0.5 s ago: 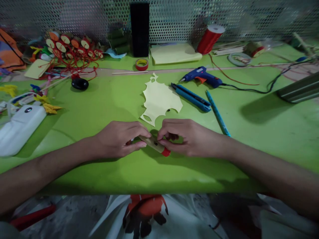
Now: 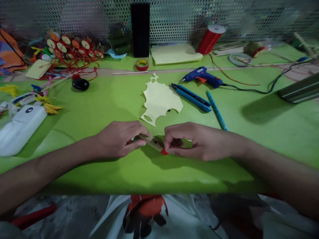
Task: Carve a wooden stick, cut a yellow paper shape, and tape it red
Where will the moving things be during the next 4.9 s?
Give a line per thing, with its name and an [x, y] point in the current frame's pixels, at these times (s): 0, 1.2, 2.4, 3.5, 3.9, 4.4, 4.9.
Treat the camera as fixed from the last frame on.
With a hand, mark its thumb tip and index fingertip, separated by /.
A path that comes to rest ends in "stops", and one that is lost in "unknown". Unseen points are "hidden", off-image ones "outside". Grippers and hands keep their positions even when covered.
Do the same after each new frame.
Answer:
left hand: [143, 141]/[147, 137] [143, 141]/[147, 137] [143, 143]/[160, 139] [143, 142]/[153, 140] [142, 142]/[153, 135] [141, 143]/[148, 135] [141, 142]/[149, 139]
right hand: [168, 150]/[169, 153] [164, 141]/[162, 144] [163, 130]/[166, 135] [179, 117]/[171, 121] [177, 124]/[166, 123] [162, 139]/[152, 141] [162, 137]/[164, 140]

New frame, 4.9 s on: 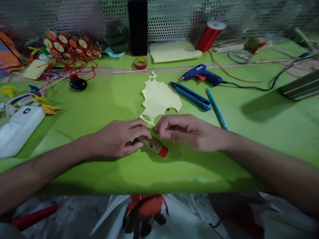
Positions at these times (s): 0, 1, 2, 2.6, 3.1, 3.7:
left hand: [140, 142]/[148, 139] [140, 143]/[152, 141] [140, 144]/[147, 138] [141, 144]/[149, 140] [141, 144]/[151, 141] [140, 145]/[154, 144]
right hand: [160, 136]/[163, 140] [163, 137]/[167, 139] [157, 148]/[158, 148] [158, 145]/[159, 140] [160, 138]/[157, 142] [171, 113]/[167, 113]

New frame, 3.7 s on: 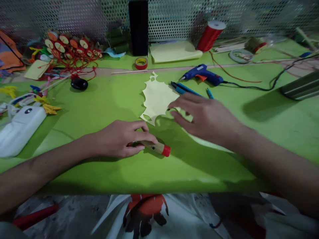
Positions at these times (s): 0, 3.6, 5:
wooden stick with red-taped end: [156, 147] [153, 140] [152, 144]
blue utility knife: [186, 91] [186, 138] [194, 93]
small shiny lighter-like case: hidden [134, 141] [128, 132]
left hand: [141, 144]/[155, 144] [142, 141]/[153, 135] [146, 126]/[140, 128]
right hand: [171, 112]/[167, 113] [202, 137]/[188, 139] [160, 118]/[161, 120]

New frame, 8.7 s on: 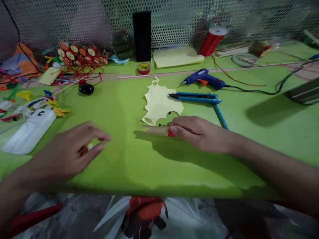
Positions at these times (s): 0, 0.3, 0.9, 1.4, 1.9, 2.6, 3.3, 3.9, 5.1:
wooden stick with red-taped end: [157, 131] [157, 125] [155, 108] [159, 81] [165, 79] stops
blue hot glue gun: [204, 78] [204, 78] [204, 78] [204, 65] [205, 50] [204, 55] [205, 56] [206, 55] [206, 59]
small shiny lighter-like case: hidden [132, 124] [136, 116] [144, 103] [152, 107] stops
right hand: [168, 128]/[180, 137] [170, 122]/[176, 132] [200, 76]/[215, 75] [202, 76]/[213, 71] [197, 80]/[216, 63] [197, 82]/[213, 65] [198, 80]/[212, 64] stops

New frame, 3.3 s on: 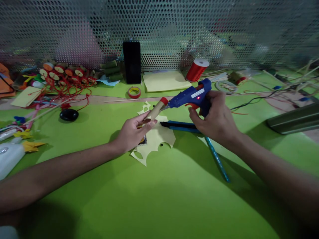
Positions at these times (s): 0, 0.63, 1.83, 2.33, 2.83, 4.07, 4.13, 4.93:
wooden stick with red-taped end: [156, 110] [156, 110] [156, 111] [156, 112] [156, 110] [161, 122] [159, 127] [143, 144]
blue hot glue gun: [193, 96] [195, 95] [194, 96] [197, 95] [198, 96] [195, 105] stops
left hand: [156, 122]/[152, 110] [156, 122]/[151, 111] [157, 123]/[152, 112] [156, 122]/[153, 113] [156, 122]/[153, 112] [149, 127]/[156, 116] [147, 129]/[154, 118] [138, 136]/[143, 131]
right hand: [188, 111]/[200, 97] [187, 110]/[199, 98] [189, 111]/[200, 98] [190, 111]/[202, 97] [193, 110]/[203, 96] [178, 128]/[173, 119] [171, 139]/[167, 129] [164, 142]/[163, 138]

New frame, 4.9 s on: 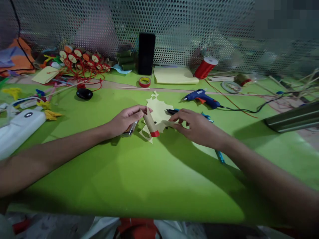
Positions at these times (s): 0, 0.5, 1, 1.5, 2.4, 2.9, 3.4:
tiny black craft eye: [166, 126] [166, 124] [155, 129] hidden hidden [154, 129] [154, 130]
left hand: [148, 114]/[152, 113] [151, 116]/[152, 116] [153, 118]/[154, 119] stops
right hand: [170, 124]/[169, 123] [166, 125]/[165, 127] [159, 132]/[154, 133] [153, 141]/[150, 130] [161, 134]/[154, 134] [161, 134]/[154, 128] [160, 135]/[156, 129]

